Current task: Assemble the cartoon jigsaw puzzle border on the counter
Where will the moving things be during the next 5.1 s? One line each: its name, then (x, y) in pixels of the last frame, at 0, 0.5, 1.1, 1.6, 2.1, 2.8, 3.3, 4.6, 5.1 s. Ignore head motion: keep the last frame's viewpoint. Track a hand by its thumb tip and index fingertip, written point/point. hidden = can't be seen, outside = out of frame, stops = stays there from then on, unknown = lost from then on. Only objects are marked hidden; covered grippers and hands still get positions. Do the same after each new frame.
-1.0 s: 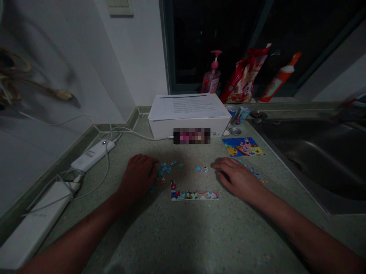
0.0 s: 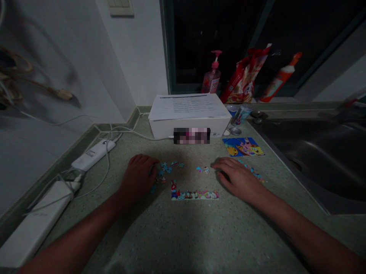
left hand: (154, 167)/(158, 165) (154, 167)/(159, 165) (154, 167)/(159, 165) (148, 162)/(151, 161) (147, 164)/(150, 162) (152, 165)/(151, 162) (151, 165)/(153, 162) (156, 167)/(161, 166) (156, 167)/(160, 167)

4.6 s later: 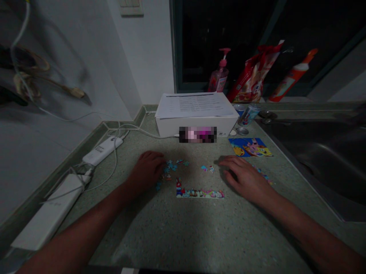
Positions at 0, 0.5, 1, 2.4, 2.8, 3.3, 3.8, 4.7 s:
left hand: (162, 164)/(166, 164) (161, 165)/(165, 165) (170, 179)/(172, 178) (163, 176)/(165, 175) (163, 177)/(163, 177) (164, 176)/(162, 177) (164, 177)/(163, 179) (167, 179)/(164, 179)

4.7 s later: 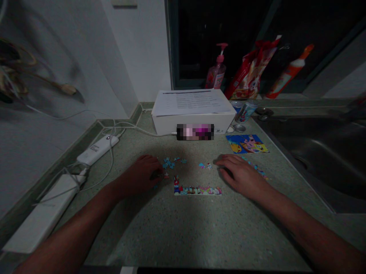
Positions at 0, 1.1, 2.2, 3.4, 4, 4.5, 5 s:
small white patterned jigsaw piece: hidden hidden hidden (189, 197) (215, 176) (216, 183) (217, 183)
left hand: (164, 177)/(161, 177) (166, 177)/(164, 176) (163, 176)/(164, 177) (185, 194)/(184, 196) (168, 170)/(170, 170) stops
right hand: (221, 168)/(214, 166) (221, 168)/(214, 166) (222, 169)/(213, 166) (192, 200)/(187, 195) (220, 177)/(217, 174) (218, 185)/(217, 182) (218, 186)/(217, 183)

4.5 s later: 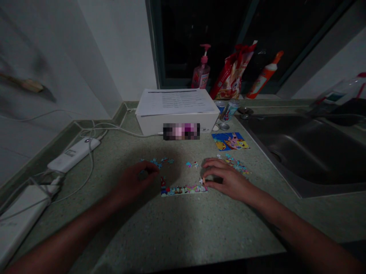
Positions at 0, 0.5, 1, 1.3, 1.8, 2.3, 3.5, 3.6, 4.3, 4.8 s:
small white patterned jigsaw piece: (203, 180) (203, 181) (203, 182) (203, 182) (203, 182) (203, 180) (202, 173) (203, 173) (203, 171) (202, 170)
left hand: (155, 172)/(157, 172) (155, 173)/(157, 173) (155, 173)/(157, 174) (155, 174)/(157, 174) (155, 173)/(157, 174) (156, 173)/(157, 174) (143, 182)/(145, 181) (143, 181)/(145, 181) (144, 180)/(145, 181) (148, 179)/(149, 181)
right hand: (205, 183)/(203, 180) (205, 184)/(204, 181) (205, 185)/(204, 180) (206, 183)/(204, 182) (205, 183)/(202, 180) (206, 182)/(203, 181) (208, 173)/(203, 172) (208, 173)/(203, 173) (208, 172)/(204, 171) (206, 170)/(203, 167)

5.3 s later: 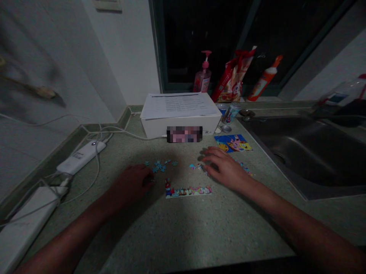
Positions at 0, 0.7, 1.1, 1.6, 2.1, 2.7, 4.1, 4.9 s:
small multicolored jigsaw piece: hidden hidden hidden (171, 193) (184, 211) (186, 213) (209, 177) (207, 184)
left hand: (151, 182)/(152, 182) (151, 181)/(151, 181) (152, 178)/(153, 180) (170, 192)/(168, 193) (181, 208)/(179, 210) (181, 208)/(179, 209) (145, 187)/(148, 185) (145, 187)/(147, 186)
right hand: (206, 166)/(201, 162) (209, 166)/(203, 162) (209, 166)/(205, 162) (195, 192)/(189, 183) (182, 224)/(179, 207) (189, 215)/(184, 208) (212, 181)/(208, 176) (209, 188)/(205, 183)

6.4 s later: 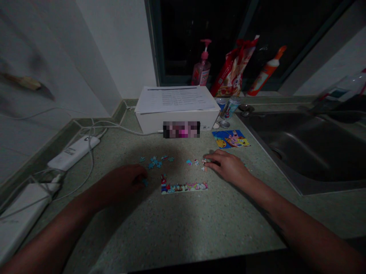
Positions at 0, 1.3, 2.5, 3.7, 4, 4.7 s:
small white patterned jigsaw piece: (203, 168) (203, 170) (204, 178) stops
right hand: (207, 163)/(203, 160) (208, 172)/(204, 170) (205, 177)/(204, 178) (206, 179)/(203, 182) stops

